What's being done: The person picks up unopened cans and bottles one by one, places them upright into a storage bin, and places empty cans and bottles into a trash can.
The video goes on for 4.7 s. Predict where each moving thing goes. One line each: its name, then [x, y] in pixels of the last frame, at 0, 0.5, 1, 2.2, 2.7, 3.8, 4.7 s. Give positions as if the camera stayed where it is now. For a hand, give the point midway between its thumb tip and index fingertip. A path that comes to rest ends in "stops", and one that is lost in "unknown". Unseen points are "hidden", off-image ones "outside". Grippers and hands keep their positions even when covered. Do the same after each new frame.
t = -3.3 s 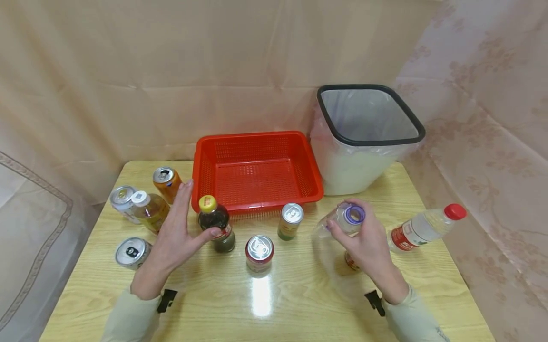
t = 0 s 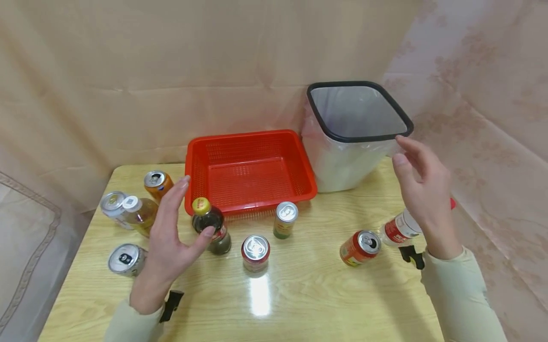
tall opened red can: [360, 248] [360, 248] [360, 248] [359, 246] [366, 233] [401, 141] [358, 111]
left hand: [202, 204] [264, 212] [281, 213] [275, 219] [273, 220] [271, 222] [271, 224]
right hand: [398, 146] [386, 187] [374, 215] [357, 238] [366, 223] [416, 124] [365, 95]

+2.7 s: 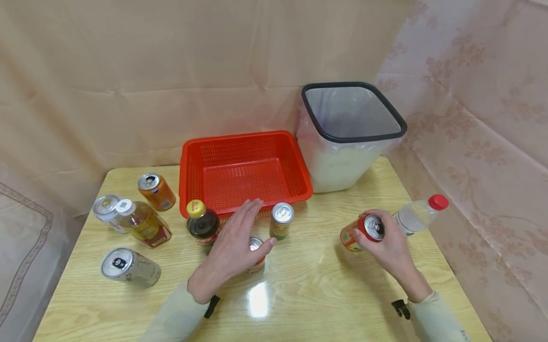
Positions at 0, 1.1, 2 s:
tall opened red can: [362, 233] [395, 141] [352, 111]
right hand: [362, 223] [409, 124] [359, 96]

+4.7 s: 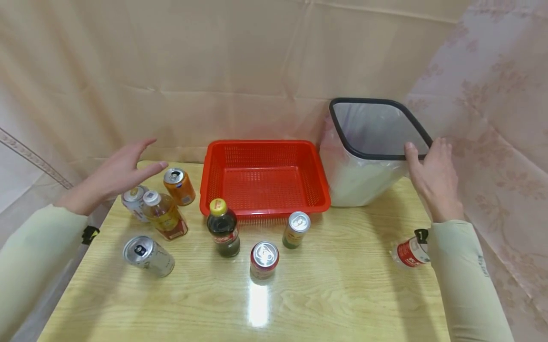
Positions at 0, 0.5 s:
left hand: [163, 151] [186, 164]

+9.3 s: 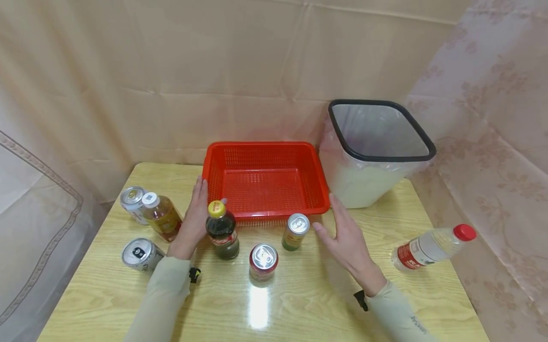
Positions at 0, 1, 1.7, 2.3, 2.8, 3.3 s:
small orange and green can: [295, 232] [295, 232] [307, 227] [314, 197] [307, 161] [296, 153]
right hand: [324, 209] [294, 223] [306, 221] [313, 189] [307, 150] [296, 142]

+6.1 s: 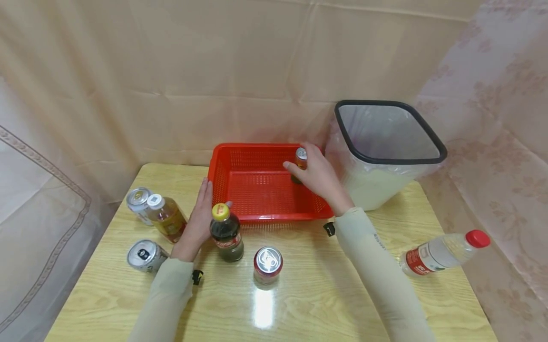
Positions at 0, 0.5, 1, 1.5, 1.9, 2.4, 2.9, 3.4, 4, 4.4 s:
sealed red can with silver top: [267, 265] [267, 265] [267, 265] [267, 265] [267, 265] [268, 265] [268, 266] [268, 266] [271, 265] [283, 248]
right hand: [293, 156] [298, 175] [293, 209] [276, 249] [264, 260] [261, 264] [261, 264] [261, 265] [264, 263] [277, 248]

